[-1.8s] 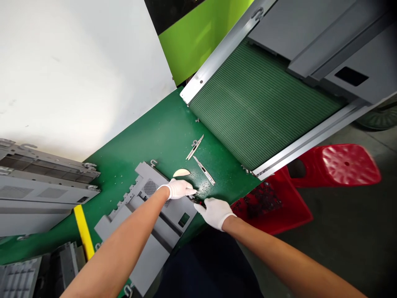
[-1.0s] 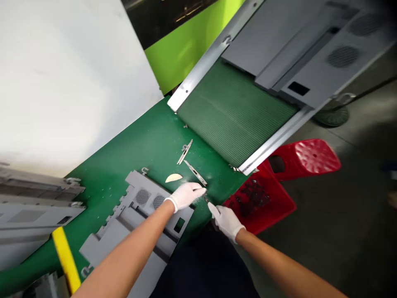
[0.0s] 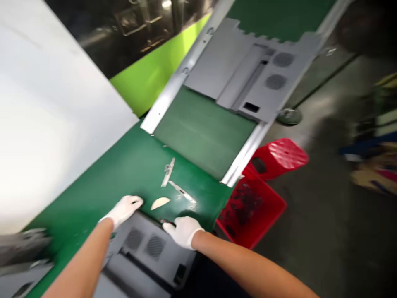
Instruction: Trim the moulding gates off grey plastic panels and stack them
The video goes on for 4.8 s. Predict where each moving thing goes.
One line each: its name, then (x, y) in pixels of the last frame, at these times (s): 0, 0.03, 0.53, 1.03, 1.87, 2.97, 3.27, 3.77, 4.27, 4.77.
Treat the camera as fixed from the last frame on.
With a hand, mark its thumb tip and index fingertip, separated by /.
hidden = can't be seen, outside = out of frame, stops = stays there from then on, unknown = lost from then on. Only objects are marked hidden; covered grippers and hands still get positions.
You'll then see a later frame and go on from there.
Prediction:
grey plastic panel with vents: (141, 267) (139, 270) (135, 286) (135, 291) (135, 291) hidden hidden (120, 292) (128, 288) (128, 288)
black and red side cutters: (166, 222) (165, 222) (144, 217) (143, 217) hidden (227, 241) (216, 233) (198, 246) (192, 247) (190, 244)
right hand: (163, 224)/(173, 230) (161, 224)/(171, 230) (139, 220)/(153, 224) (137, 220)/(154, 223) unknown

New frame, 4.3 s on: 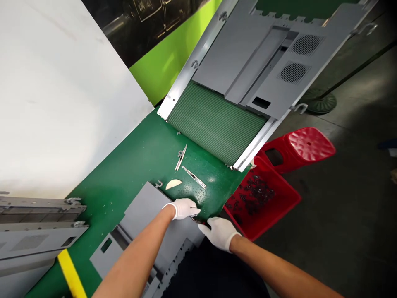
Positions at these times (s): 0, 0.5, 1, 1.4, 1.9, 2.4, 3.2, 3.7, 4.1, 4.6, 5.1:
grey plastic panel with vents: (149, 244) (149, 244) (148, 245) (147, 244) (156, 233) (155, 240) (151, 251) (153, 253) (156, 253) (156, 252) (157, 245)
black and red side cutters: (202, 223) (200, 220) (198, 218) (202, 217) (215, 212) (166, 192) (163, 195) (165, 194) (169, 194) (166, 193) (170, 193)
left hand: (200, 212)/(192, 217) (200, 212)/(192, 216) (199, 211)/(194, 216) (201, 201)/(197, 205) (168, 176)/(164, 180) (167, 179)/(161, 187) (166, 182)/(160, 189) (168, 183)/(163, 190) (171, 183)/(166, 190) (171, 183)/(165, 190) (164, 176)/(161, 184)
right hand: (200, 225)/(209, 229) (199, 224)/(208, 227) (196, 221)/(205, 225) (201, 219)/(210, 223) (218, 215)/(220, 230) (168, 194)/(176, 203) (163, 197)/(173, 203) (164, 198)/(174, 204) (167, 198)/(178, 203) (164, 195)/(174, 201) (170, 194)/(179, 202)

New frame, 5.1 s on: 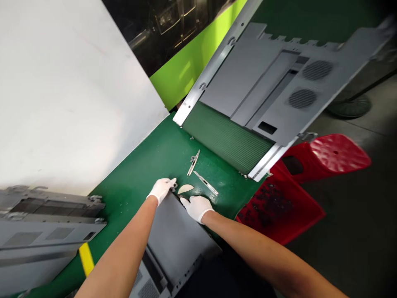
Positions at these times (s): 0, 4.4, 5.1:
grey plastic panel with vents: (169, 251) outside outside
black and red side cutters: (181, 198) (154, 270) (154, 270)
slim metal trimming knife: (206, 184) hidden (22, 263)
left hand: (176, 181)/(173, 189) (11, 253)/(27, 263) outside/(32, 250)

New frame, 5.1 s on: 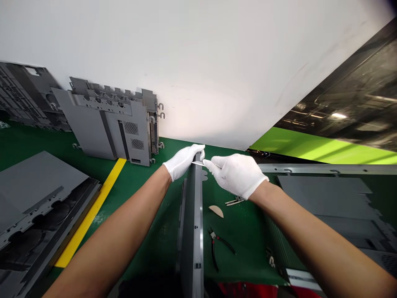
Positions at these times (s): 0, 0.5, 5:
grey plastic panel with vents: (193, 228) (194, 233) (149, 284)
left hand: (205, 145)/(202, 161) (206, 146)/(203, 161) (164, 158)/(155, 169)

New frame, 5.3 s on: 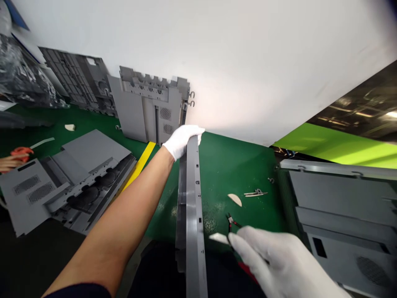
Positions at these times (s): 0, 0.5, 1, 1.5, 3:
grey plastic panel with vents: (191, 217) (188, 203) (188, 207) (188, 209) (190, 210)
slim metal trimming knife: (223, 239) (200, 141) (202, 142) (202, 143) (204, 146)
right hand: (234, 226)/(254, 253) (205, 138)/(217, 150) (205, 142)/(220, 152) (207, 143)/(221, 153) (208, 146)/(223, 156)

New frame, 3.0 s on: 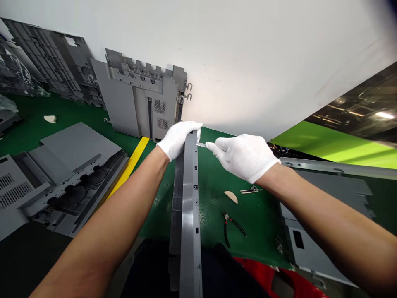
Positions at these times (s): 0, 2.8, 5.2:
grey plastic panel with vents: (188, 217) outside hidden
black and red side cutters: (230, 223) hidden (227, 236)
slim metal trimming knife: (203, 145) hidden (261, 224)
left hand: (202, 124)/(200, 140) (37, 200)/(45, 185) unknown

